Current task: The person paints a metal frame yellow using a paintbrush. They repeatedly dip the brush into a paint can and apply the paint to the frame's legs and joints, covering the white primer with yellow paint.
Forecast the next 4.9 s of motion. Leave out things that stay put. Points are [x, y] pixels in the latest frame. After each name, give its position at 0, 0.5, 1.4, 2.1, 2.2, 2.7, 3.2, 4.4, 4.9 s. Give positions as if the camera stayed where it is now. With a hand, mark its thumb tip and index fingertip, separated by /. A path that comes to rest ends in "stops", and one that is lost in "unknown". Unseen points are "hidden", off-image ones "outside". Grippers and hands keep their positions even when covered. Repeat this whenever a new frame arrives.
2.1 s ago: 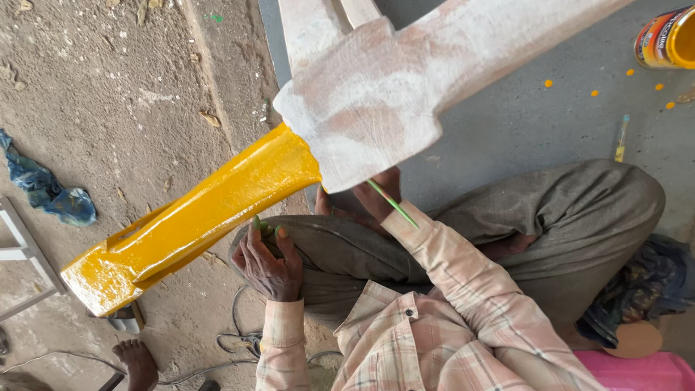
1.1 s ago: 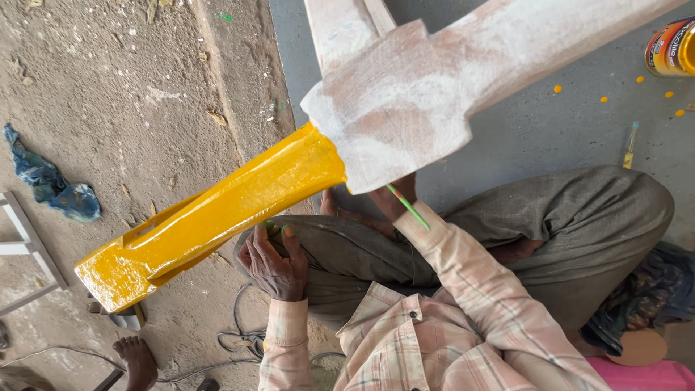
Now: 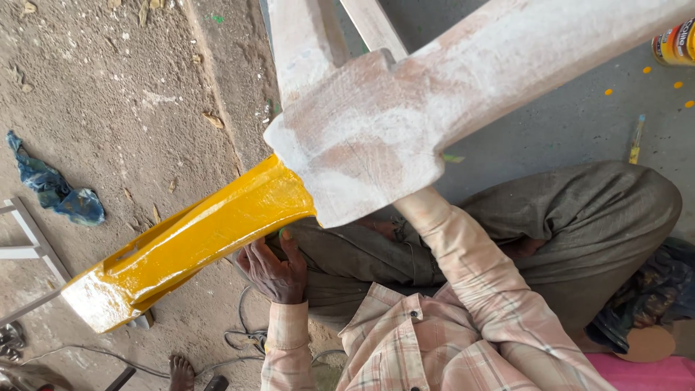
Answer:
green-handled paintbrush: [445, 157] [436, 173] [419, 201] [391, 208] [392, 213] [427, 193] [460, 170] [404, 162] [639, 178]
right hand: [338, 132]/[341, 100] [343, 145]/[347, 109] [332, 163]/[340, 122] [358, 185]/[373, 156] [362, 201]/[367, 179] [354, 155]/[352, 122] [366, 137]/[366, 103] [371, 153]/[373, 156] [619, 151]/[616, 152]

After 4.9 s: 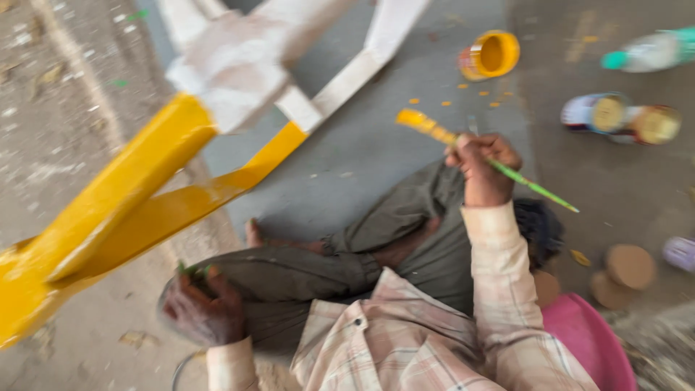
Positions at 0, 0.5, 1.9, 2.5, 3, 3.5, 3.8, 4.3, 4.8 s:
green-handled paintbrush: [484, 159] [529, 83] [553, 126] [325, 194] [300, 200] [313, 182] [309, 191] [328, 162] [346, 150]
right hand: [466, 142]/[466, 144] [513, 64]/[525, 62] [528, 101]/[535, 96] [295, 187]/[297, 178] [265, 206]/[261, 198] [282, 182]/[283, 182] [265, 195]/[267, 193] [258, 167]/[260, 130] [240, 183]/[243, 133]

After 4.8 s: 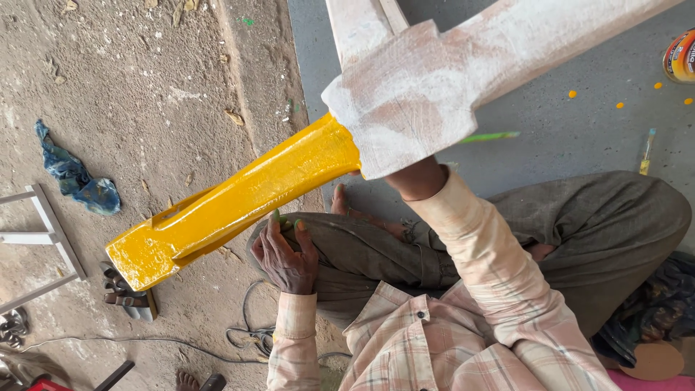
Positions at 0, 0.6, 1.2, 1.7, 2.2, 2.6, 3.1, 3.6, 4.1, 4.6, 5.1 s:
green-handled paintbrush: [463, 140] [423, 161] [413, 167] [410, 186] [409, 182] [409, 191] [421, 175] [446, 172] [489, 158] [498, 136] [509, 109]
right hand: [339, 151]/[355, 99] [365, 141]/[380, 106] [385, 166]/[381, 162] [386, 170]/[386, 167] [392, 169]/[389, 169] [390, 173]/[389, 172] [389, 160]/[391, 156] [370, 160]/[370, 130] [361, 170]/[360, 136] [365, 139]/[354, 111] [354, 149]/[350, 121]

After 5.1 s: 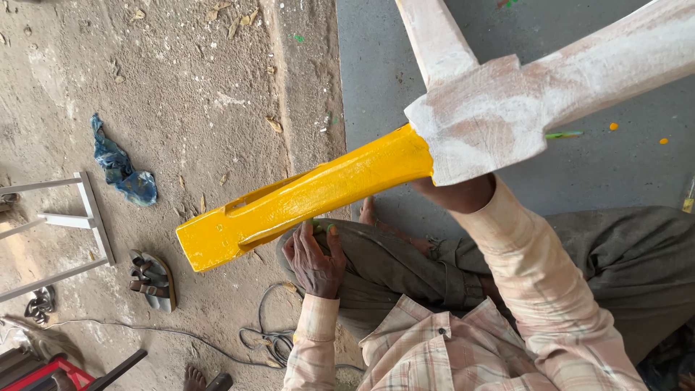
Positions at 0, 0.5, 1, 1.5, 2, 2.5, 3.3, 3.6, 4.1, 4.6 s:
green-handled paintbrush: [549, 136] [500, 152] [451, 169] [462, 167] [445, 172] [624, 207] outside outside outside outside
right hand: [391, 162]/[389, 136] [399, 145]/[404, 125] [382, 191]/[379, 170] [422, 161]/[415, 156] [407, 170]/[397, 169] [630, 207]/[623, 191] outside outside outside outside

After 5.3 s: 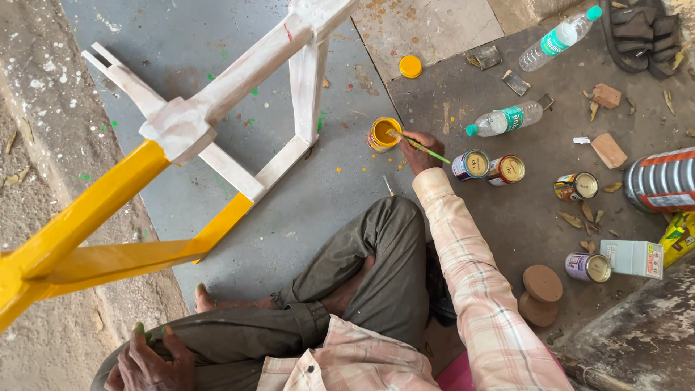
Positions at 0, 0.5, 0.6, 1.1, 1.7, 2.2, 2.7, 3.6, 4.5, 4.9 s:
green-handled paintbrush: [416, 144] [425, 149] [431, 152] [444, 161] [419, 179] [355, 147] [355, 148] [355, 137] [367, 144] [357, 145]
left hand: [166, 332]/[140, 334] [166, 336]/[138, 336] [165, 336]/[138, 337] [164, 332]/[139, 334] [274, 246]/[259, 233] [286, 231]/[267, 213] stops
right hand: [400, 136]/[404, 127] [404, 139]/[409, 132] [409, 143]/[413, 136] [424, 151]/[426, 145] [410, 173]/[415, 162] [340, 135]/[342, 126] [345, 126]/[341, 120] [341, 112]/[343, 110] [355, 127]/[356, 127] [344, 118]/[348, 116]

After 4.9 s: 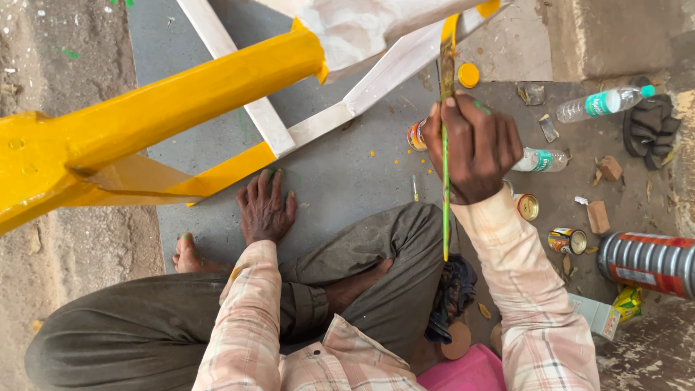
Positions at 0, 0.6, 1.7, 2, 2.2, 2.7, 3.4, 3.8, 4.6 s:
green-handled paintbrush: [446, 136] [460, 132] [492, 139] [443, 145] [436, 143] [437, 140] [433, 137] [455, 129] [487, 137]
right hand: [442, 101]/[454, 100] [454, 98]/[465, 99] [474, 101]/[487, 85] [442, 117]/[448, 97] [422, 118]/[425, 100] [435, 99]/[441, 83] [432, 87]/[438, 72] [426, 90]/[432, 76] [468, 101]/[481, 80]

